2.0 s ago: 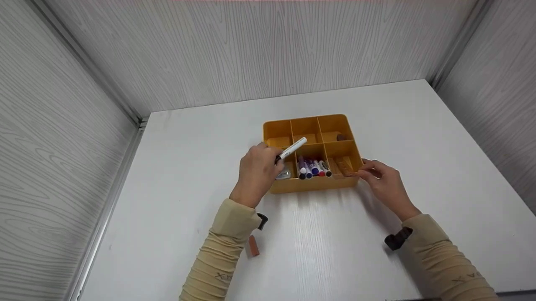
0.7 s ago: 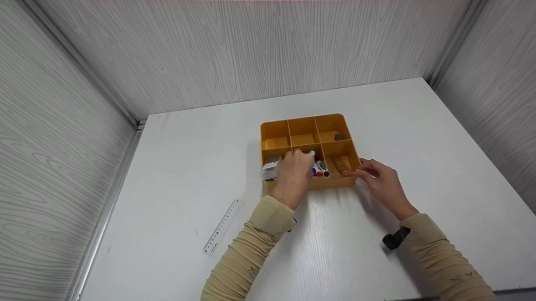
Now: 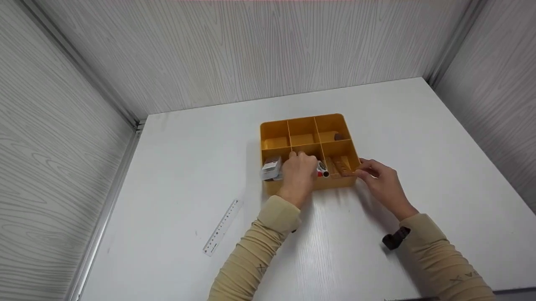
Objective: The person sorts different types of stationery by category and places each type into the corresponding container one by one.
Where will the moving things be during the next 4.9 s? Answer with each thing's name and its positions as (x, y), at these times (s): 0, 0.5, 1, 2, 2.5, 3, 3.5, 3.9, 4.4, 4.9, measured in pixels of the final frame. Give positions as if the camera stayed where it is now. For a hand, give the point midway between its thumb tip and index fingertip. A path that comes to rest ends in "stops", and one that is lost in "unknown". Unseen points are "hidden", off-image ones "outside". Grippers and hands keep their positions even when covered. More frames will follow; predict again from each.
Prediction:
reddish-brown eraser: (251, 248) (251, 248) (251, 248) (251, 248) (251, 248) (251, 248) (252, 248) (252, 247) (252, 244) (252, 232)
left hand: (306, 164) (310, 164) (304, 150) (250, 167) (245, 197) (258, 240) (254, 243) (252, 242) (252, 238) (252, 225)

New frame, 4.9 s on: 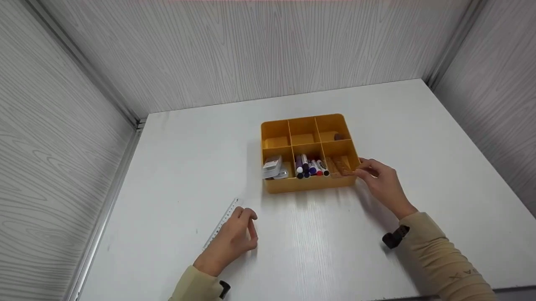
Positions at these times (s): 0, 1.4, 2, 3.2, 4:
reddish-brown eraser: (252, 230) (268, 163) (284, 140) hidden hidden
left hand: (252, 224) (267, 159) (282, 139) (320, 128) (330, 134)

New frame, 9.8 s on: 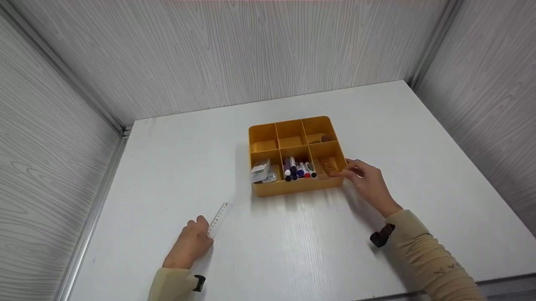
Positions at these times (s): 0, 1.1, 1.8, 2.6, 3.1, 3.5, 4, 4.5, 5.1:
clear plastic ruler: (214, 226) (220, 203) (232, 180) (262, 157) (294, 155) (314, 159) (327, 163) hidden hidden
left hand: (204, 231) (213, 213) (224, 189) (249, 168) (282, 165) (298, 170) (310, 167) (325, 163) (334, 165)

